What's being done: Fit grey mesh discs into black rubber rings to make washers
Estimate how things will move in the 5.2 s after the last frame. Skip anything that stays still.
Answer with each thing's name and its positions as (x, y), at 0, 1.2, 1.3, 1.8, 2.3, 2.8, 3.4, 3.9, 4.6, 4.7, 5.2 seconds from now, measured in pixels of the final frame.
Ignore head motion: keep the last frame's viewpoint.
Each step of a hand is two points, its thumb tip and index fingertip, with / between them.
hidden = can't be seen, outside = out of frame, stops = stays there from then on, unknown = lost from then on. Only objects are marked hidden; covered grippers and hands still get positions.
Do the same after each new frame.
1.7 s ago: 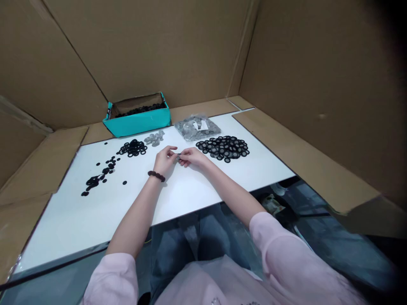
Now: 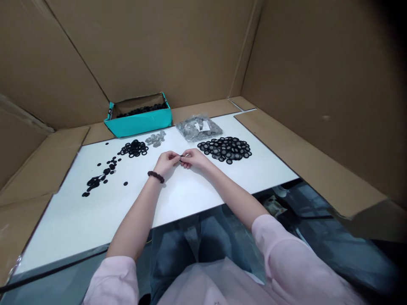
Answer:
black rubber ring with grey mesh disc: (181, 158) (181, 156) (181, 154) (182, 156) (181, 157) (181, 154) (182, 153) (181, 153) (182, 148) stops
left hand: (181, 157)/(179, 158) (181, 156)/(179, 158) (180, 155)/(178, 155) (181, 158)/(181, 157) (180, 156)/(179, 158) (179, 155)/(180, 152) (180, 154)/(179, 155) (179, 153)/(178, 156) (183, 148)/(184, 150) (182, 149)/(182, 150) (179, 149)/(179, 150)
right hand: (178, 160)/(181, 160) (181, 156)/(182, 158) (179, 156)/(182, 157) (180, 160)/(182, 161) (180, 159)/(184, 160) (181, 155)/(182, 156) (178, 156)/(183, 155) (177, 155)/(182, 156) (184, 145)/(179, 146) (183, 146)/(179, 147) (180, 148)/(182, 149)

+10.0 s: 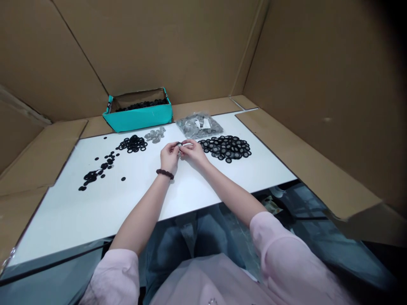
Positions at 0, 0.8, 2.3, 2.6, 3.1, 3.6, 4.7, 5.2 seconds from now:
black rubber ring with grey mesh disc: (179, 146) (179, 149) (202, 137) (220, 140) hidden hidden hidden hidden
black rubber ring: hidden hidden hidden hidden hidden (128, 144) (173, 145) (177, 146)
grey mesh disc: hidden hidden hidden hidden hidden (161, 133) (179, 147) (177, 148)
left hand: (179, 146)/(178, 144) (181, 150)/(180, 151) (158, 143)/(160, 143) (145, 148)/(149, 144) (136, 145)/(140, 141) (132, 144)/(131, 142) (171, 146)/(173, 142) (173, 148)/(179, 145)
right hand: (177, 146)/(182, 145) (181, 149)/(177, 148) (205, 136)/(198, 137) (223, 141)/(221, 141) (169, 140)/(166, 139) (162, 133)/(161, 135) (176, 150)/(179, 149) (175, 151)/(177, 147)

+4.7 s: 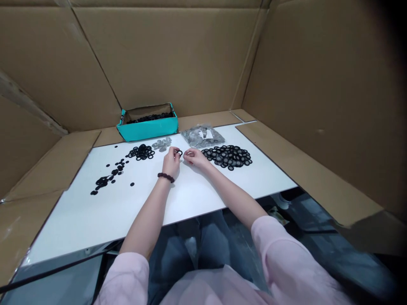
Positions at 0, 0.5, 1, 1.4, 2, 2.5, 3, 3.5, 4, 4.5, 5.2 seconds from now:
black rubber ring: (179, 153) (184, 154) (185, 158) stops
left hand: (177, 155)/(180, 151) (180, 156)/(185, 154) (183, 161)/(187, 159) (182, 161)/(183, 162) (185, 158)/(184, 160) (181, 159)/(184, 156) (182, 159)/(185, 157) (183, 159)/(183, 161) (184, 158)/(184, 156) (184, 158)/(185, 158) (184, 159)/(184, 161)

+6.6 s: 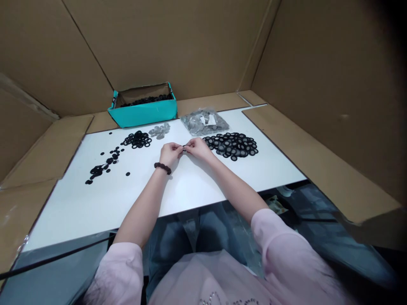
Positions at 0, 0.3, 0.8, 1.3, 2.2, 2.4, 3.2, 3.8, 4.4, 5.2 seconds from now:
left hand: (184, 148)/(182, 149) (183, 145)/(183, 143) (184, 145)/(182, 146) (184, 147)/(184, 148) (183, 145)/(182, 143) (184, 147)/(183, 146) (181, 145)/(182, 142) (179, 147)/(185, 140) (183, 151)/(186, 145) (183, 153)/(188, 146)

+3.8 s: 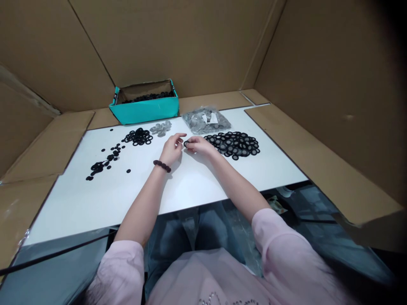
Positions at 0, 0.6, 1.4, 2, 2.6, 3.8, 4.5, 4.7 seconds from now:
black rubber ring: (186, 144) (184, 144) (184, 145) (186, 143) (242, 138) hidden hidden hidden
grey mesh disc: (186, 144) (184, 144) (184, 145) (186, 143) (242, 138) hidden hidden hidden
left hand: (180, 145)/(186, 139) (184, 149)/(187, 143) (184, 151)/(189, 144) (173, 144)/(183, 139) (145, 144)/(141, 135) (134, 139)/(137, 134) (139, 138)/(143, 134) (139, 138)/(143, 133)
right hand: (184, 147)/(187, 146) (183, 147)/(187, 149) (184, 148)/(187, 148) (184, 143)/(187, 145) (242, 138)/(240, 139) (164, 131)/(163, 133) (166, 131)/(165, 133) (167, 131)/(164, 128)

